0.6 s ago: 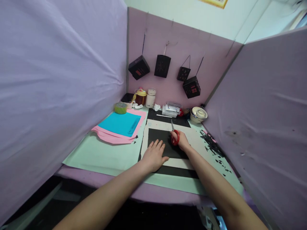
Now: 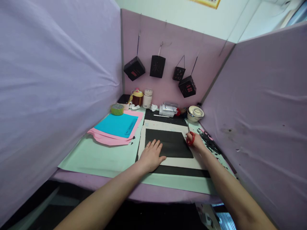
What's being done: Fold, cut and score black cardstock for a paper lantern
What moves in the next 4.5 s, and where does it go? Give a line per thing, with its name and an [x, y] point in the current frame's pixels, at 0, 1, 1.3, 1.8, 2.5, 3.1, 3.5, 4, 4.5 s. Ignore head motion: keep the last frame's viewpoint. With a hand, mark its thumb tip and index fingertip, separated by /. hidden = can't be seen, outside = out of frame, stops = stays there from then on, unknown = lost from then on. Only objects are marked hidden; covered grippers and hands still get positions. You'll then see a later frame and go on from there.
red-handled scissors: [190, 136] [167, 134] [166, 133] [155, 134] [145, 133] [151, 133] [177, 134] [189, 129] [191, 129]
left hand: [165, 156]/[162, 144] [166, 158]/[162, 144] [172, 171]/[164, 152] [173, 174]/[163, 151] [172, 173]/[163, 151] [172, 173]/[164, 151] [172, 173]/[164, 151] [172, 172]/[164, 151] [171, 172]/[167, 153]
right hand: [186, 134]/[188, 139] [163, 131]/[166, 136] [162, 132]/[164, 135] [152, 132]/[153, 136] [143, 131]/[144, 136] [148, 132]/[150, 137] [173, 131]/[174, 135] [187, 129]/[190, 128] [186, 136]/[185, 139]

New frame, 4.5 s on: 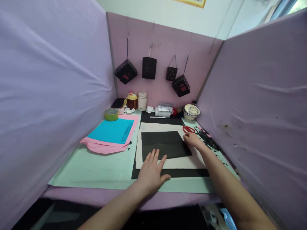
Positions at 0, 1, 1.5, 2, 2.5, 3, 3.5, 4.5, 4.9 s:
black cardstock sheet: [164, 144] [164, 144] [164, 144] [166, 145] [170, 132] [172, 120] [160, 136] [166, 153] [161, 149]
left hand: [171, 176]/[166, 156] [170, 176]/[167, 157] [170, 175]/[167, 157] [169, 176]/[167, 160] [153, 137]/[154, 135] [143, 130]/[149, 130] [145, 139]/[148, 134] [153, 150]/[154, 145] [154, 142]/[154, 142]
right hand: [184, 136]/[183, 139] [183, 142]/[184, 143] [198, 147]/[198, 147] [187, 143]/[184, 144] [193, 140]/[189, 136] [188, 135]/[185, 132] [172, 146]/[176, 134] [186, 153]/[185, 149] [178, 151]/[170, 142]

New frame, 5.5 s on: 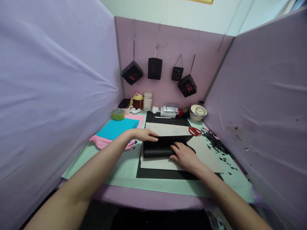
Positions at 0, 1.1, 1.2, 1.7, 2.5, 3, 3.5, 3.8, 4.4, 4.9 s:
black cardstock sheet: [166, 145] [170, 137] [170, 135] [169, 133] [170, 134] [169, 132] [171, 132] [165, 135] [164, 133] [159, 128]
left hand: [158, 141]/[160, 138] [167, 154]/[165, 141] [167, 153]/[165, 140] [168, 141]/[166, 129] [167, 142]/[166, 133] [167, 141]/[166, 134] [171, 143]/[169, 138] [168, 141]/[169, 137] [168, 139]/[167, 136] [164, 135]/[163, 132]
right hand: [171, 156]/[170, 147] [177, 140]/[181, 135] [175, 137]/[178, 134] [170, 137]/[168, 129] [171, 137]/[169, 134] [180, 134]/[171, 131] [180, 133]/[171, 131] [175, 134]/[169, 131] [172, 135]/[169, 135] [169, 138]/[170, 141]

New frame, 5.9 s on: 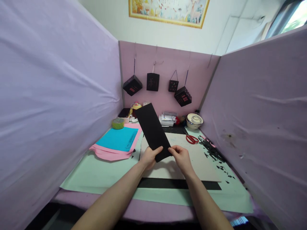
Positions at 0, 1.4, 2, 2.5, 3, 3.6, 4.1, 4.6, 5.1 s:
black cardstock sheet: [153, 132] [160, 140] [164, 147] [167, 152] [168, 156] [167, 160] [167, 156] [166, 144] [159, 137]
left hand: [163, 145]/[162, 141] [162, 147]/[163, 142] [166, 152]/[167, 146] [167, 157]/[169, 150] [169, 160]/[171, 154] [168, 163]/[171, 157] [167, 159]/[169, 154] [166, 153]/[167, 150] [164, 151]/[165, 147]
right hand: [169, 148]/[169, 152] [168, 141]/[169, 143] [170, 136]/[172, 140] [175, 134]/[177, 138] [180, 130]/[183, 136] [186, 126]/[188, 136] [185, 125]/[186, 135] [177, 130]/[176, 132] [171, 138]/[170, 142]

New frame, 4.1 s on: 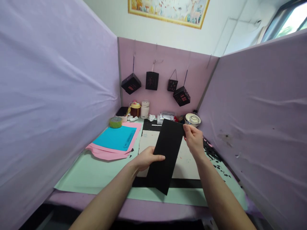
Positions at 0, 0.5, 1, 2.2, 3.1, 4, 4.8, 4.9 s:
black cardstock sheet: [166, 155] [165, 143] [159, 136] [155, 134] [151, 132] [145, 140] [155, 134] [155, 135]
left hand: [166, 158]/[168, 153] [165, 152]/[166, 149] [164, 150]/[164, 147] [164, 149]/[165, 145] [162, 146]/[163, 144] [155, 143]/[155, 142] [139, 132]/[138, 136] [140, 133]/[138, 137]
right hand: [185, 125]/[186, 135] [177, 129]/[176, 132] [170, 138]/[170, 141] [171, 145]/[173, 151] [173, 149]/[173, 154] [167, 151]/[166, 147] [171, 147]/[173, 154] [171, 147]/[173, 154]

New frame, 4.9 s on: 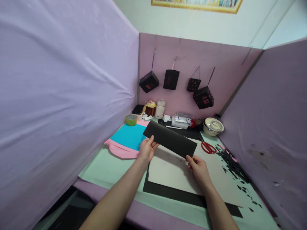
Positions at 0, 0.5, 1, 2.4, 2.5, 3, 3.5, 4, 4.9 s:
black cardstock sheet: [170, 139] [172, 141] [188, 146] [181, 146] [180, 149] [185, 164] stops
left hand: [154, 135]/[152, 139] [150, 135]/[151, 135] [166, 145]/[162, 147] [166, 148]/[162, 148] [167, 150]/[163, 149] [169, 151]/[170, 147] [176, 161]/[173, 149] stops
right hand: [187, 156]/[188, 163] [189, 156]/[192, 164] [190, 151]/[190, 152] [185, 158]/[184, 157] [183, 157]/[183, 150] unknown

